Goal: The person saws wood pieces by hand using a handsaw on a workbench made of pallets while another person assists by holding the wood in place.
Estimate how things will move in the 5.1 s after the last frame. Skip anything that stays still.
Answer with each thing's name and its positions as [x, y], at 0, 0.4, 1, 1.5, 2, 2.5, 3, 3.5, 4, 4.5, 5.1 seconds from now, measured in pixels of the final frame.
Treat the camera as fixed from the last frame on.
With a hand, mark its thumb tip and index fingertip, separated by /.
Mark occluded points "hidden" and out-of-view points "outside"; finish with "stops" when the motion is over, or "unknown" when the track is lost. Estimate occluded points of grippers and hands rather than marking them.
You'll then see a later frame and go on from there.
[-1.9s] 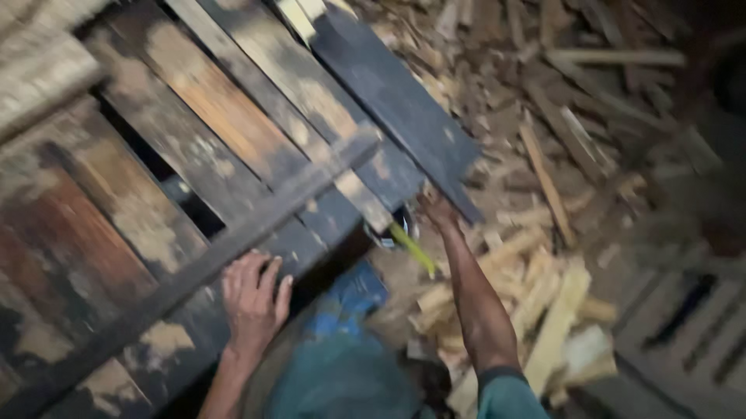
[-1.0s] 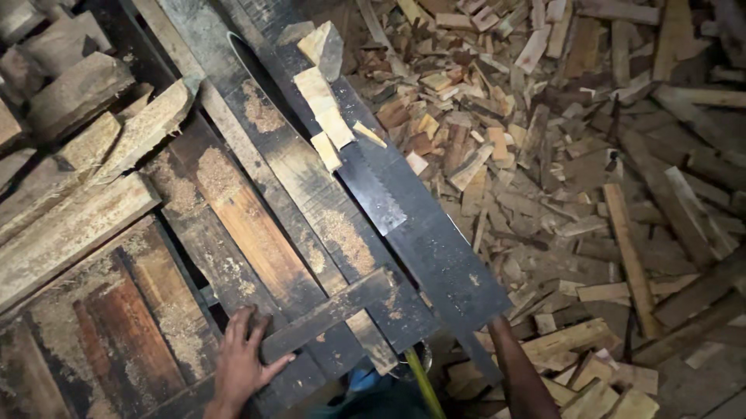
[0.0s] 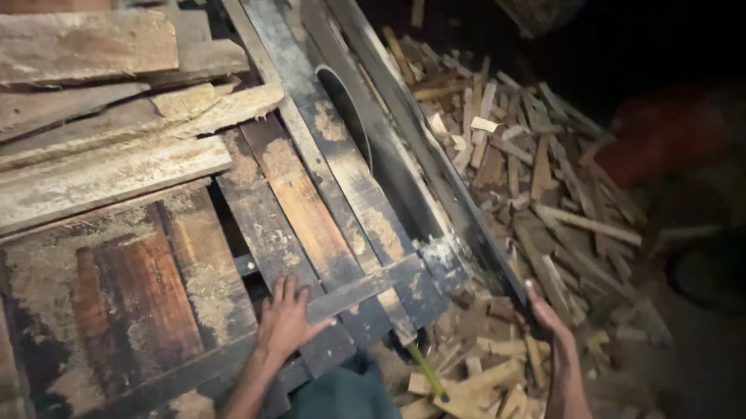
yellow-handled brush: [427, 370] [427, 370] [428, 355] [440, 370] [512, 321] [379, 175] [377, 182] [363, 181] [363, 182] [364, 181] [382, 168]
long black hinged board: [431, 157] [391, 179] stops
left hand: [331, 323]/[306, 285] [310, 322]/[285, 288] [311, 334]/[298, 300] [315, 330]/[301, 296] [320, 328]/[302, 294] [321, 329]/[304, 296] [319, 328]/[300, 297] [316, 335]/[299, 300] [317, 338]/[297, 302] [318, 339]/[297, 303] [313, 341]/[290, 305]
right hand: [524, 279]/[511, 309] [444, 316]/[451, 300] [434, 376]/[433, 370] [453, 386]/[446, 391] [533, 348]/[522, 347] [394, 190]/[393, 185] [392, 200]/[392, 190] [376, 197]/[378, 194] [377, 196]/[379, 199] [378, 196]/[381, 198] [391, 187]/[392, 185]

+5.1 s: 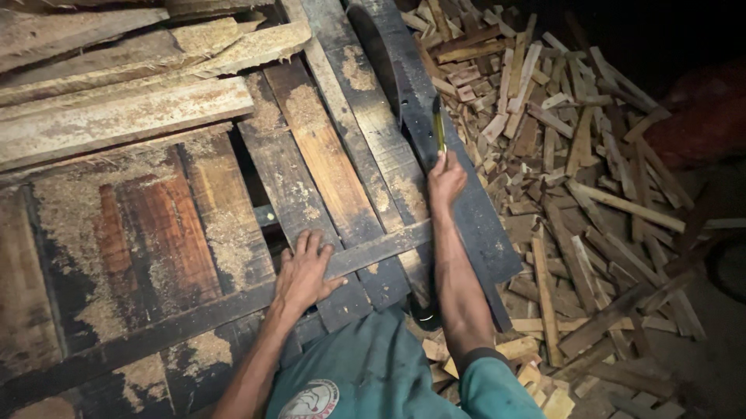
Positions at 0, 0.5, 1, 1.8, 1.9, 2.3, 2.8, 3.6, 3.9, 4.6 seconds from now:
yellow-handled brush: [439, 129] [457, 256] [473, 370] [454, 329] [468, 339] stops
slatted wooden sliding saw table: [192, 239] [192, 239] [192, 239] [192, 239] [192, 239] [192, 239] [197, 205] [187, 200] [198, 228] [235, 215]
short pale wooden plank: [122, 116] [122, 116] [123, 130] [304, 236] [323, 237] [326, 235] [304, 211] [299, 149] [325, 186] [359, 163]
left hand: [343, 285]/[327, 247] [344, 291]/[334, 253] [148, 155]/[96, 101] [330, 239]/[312, 229] [355, 240]/[337, 229] [351, 249]/[339, 206] [323, 241]/[290, 194] [309, 185]/[277, 140] [307, 201]/[285, 184] [364, 216]/[362, 209]
right hand: [443, 153]/[444, 152] [543, 313]/[541, 313] [469, 368]/[482, 375] [475, 307]/[486, 299] [434, 288]/[440, 282] [352, 257]/[364, 214] [343, 206]/[345, 185] [322, 148]/[320, 126] [346, 202]/[351, 178] [341, 167]/[349, 154]

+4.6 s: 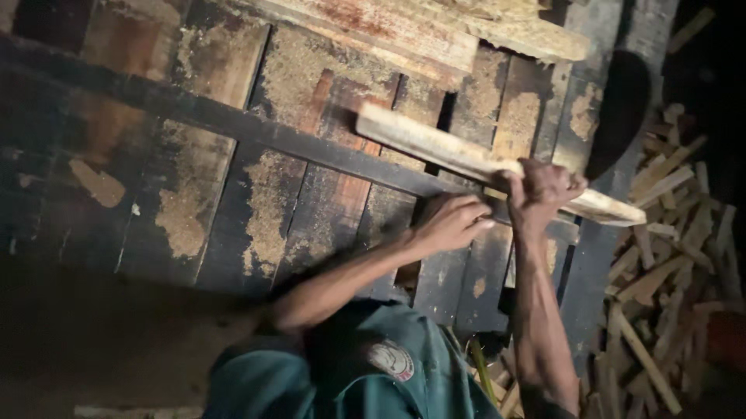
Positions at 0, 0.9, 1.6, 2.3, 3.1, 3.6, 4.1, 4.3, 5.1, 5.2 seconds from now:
slatted wooden sliding saw table: [338, 134] [338, 134] [328, 104] [394, 118] [394, 118] [416, 144] [410, 137] [404, 115] [330, 110] [330, 110]
short pale wooden plank: [499, 166] [481, 179] [433, 143] [521, 187] hidden hidden hidden hidden hidden hidden
long tapered wooden slab: hidden hidden hidden outside outside [441, 176] [439, 171] [435, 129] [608, 216] [684, 232]
left hand: [492, 224]/[489, 215] [440, 207]/[441, 149] [385, 177]/[381, 119] [430, 153]/[459, 109] [345, 30]/outside [439, 234]/[451, 173] [417, 208]/[426, 152] [414, 174]/[426, 108] [543, 204]/[538, 168] [624, 229]/[624, 197]
right hand: [505, 168]/[519, 162] [479, 185]/[502, 175] [450, 152]/[464, 139] [515, 191]/[535, 175] [451, 122]/[491, 84] [473, 197]/[502, 177] [481, 190]/[501, 174] [476, 157]/[501, 134] [640, 256]/[655, 261] [734, 274]/[729, 220]

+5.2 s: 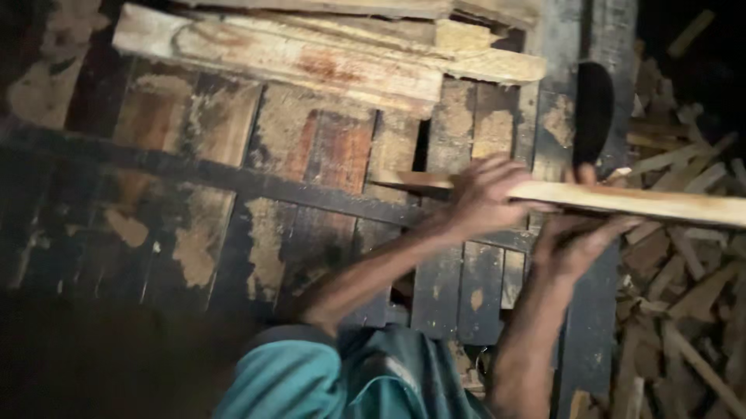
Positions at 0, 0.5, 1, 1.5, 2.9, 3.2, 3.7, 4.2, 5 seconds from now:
slatted wooden sliding saw table: [338, 157] [338, 157] [338, 157] [338, 157] [338, 157] [338, 157] [317, 155] [298, 167] [284, 166]
long tapered wooden slab: [583, 198] [472, 190] [415, 189] [429, 188] [428, 196] [355, 230] [370, 160] [357, 159] [369, 164]
left hand: [548, 209]/[535, 182] [357, 224]/[333, 199] [435, 292]/[414, 242] [422, 276]/[419, 268] [361, 208]/[361, 180] [308, 253]/[309, 217] [333, 197]/[331, 133] [332, 210]/[336, 146] [351, 198]/[347, 136]
right hand: [635, 220]/[625, 175] [426, 193]/[440, 169] [407, 193]/[419, 165] [406, 196]/[418, 170] [386, 208]/[402, 180] [391, 210]/[406, 183] [429, 158]/[443, 132] [422, 175]/[442, 147] [429, 174]/[441, 156]

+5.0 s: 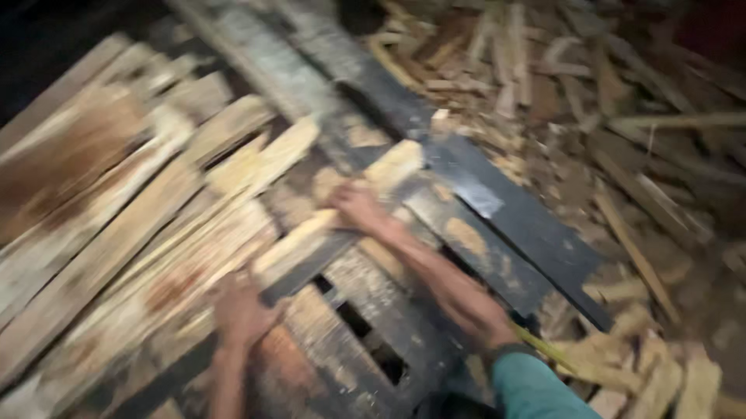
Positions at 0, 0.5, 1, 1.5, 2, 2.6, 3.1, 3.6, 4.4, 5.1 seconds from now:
slatted wooden sliding saw table: [233, 303] [259, 330] [259, 330] [238, 336] [273, 323] [266, 313] [251, 307] [273, 335] [252, 363] [252, 363]
long black hinged board: [478, 180] [478, 180] [478, 180] [471, 171] [454, 177] [472, 163] stops
long tapered wooden slab: [297, 242] [519, 276] outside [696, 411] stops
narrow pointed wooden plank: [99, 265] [15, 323] [117, 237] [315, 288] [357, 261] [369, 253] [339, 226] [366, 248] [395, 209] [394, 225]
left hand: [290, 302]/[246, 259] [90, 291]/[37, 281] [88, 320]/[65, 306] [313, 301]/[308, 286] [352, 271]/[345, 259] [377, 295]/[339, 258] [352, 262]/[309, 243] [389, 270]/[351, 258] [435, 251]/[419, 242] [394, 279]/[352, 252]
right hand: [338, 225]/[334, 204] [480, 314]/[497, 301] [650, 383]/[679, 384] [595, 278]/[596, 286] [566, 287]/[574, 293] [365, 263]/[364, 248] [337, 233]/[334, 216] [374, 253]/[369, 238] [382, 232]/[384, 206] [383, 247]/[379, 228]

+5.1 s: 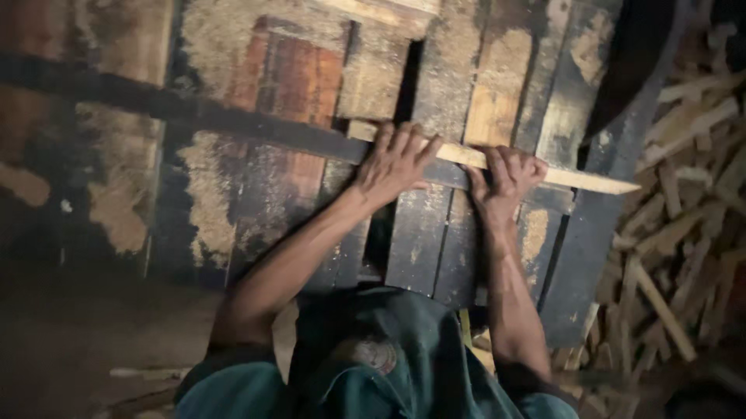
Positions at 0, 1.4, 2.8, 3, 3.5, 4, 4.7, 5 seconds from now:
slatted wooden sliding saw table: [303, 99] [303, 99] [409, 114] [409, 79] [389, 77] [353, 70] stops
whitish slab with brown patches: hidden outside [465, 152] [463, 110] [458, 65] [709, 220] [525, 136] [516, 139]
left hand: [426, 192]/[435, 133] outside [410, 185]/[419, 121] [394, 145]/[411, 71] [413, 105]/[419, 38] [652, 207]/[661, 175] [424, 167]/[450, 107] [421, 162]/[444, 112]

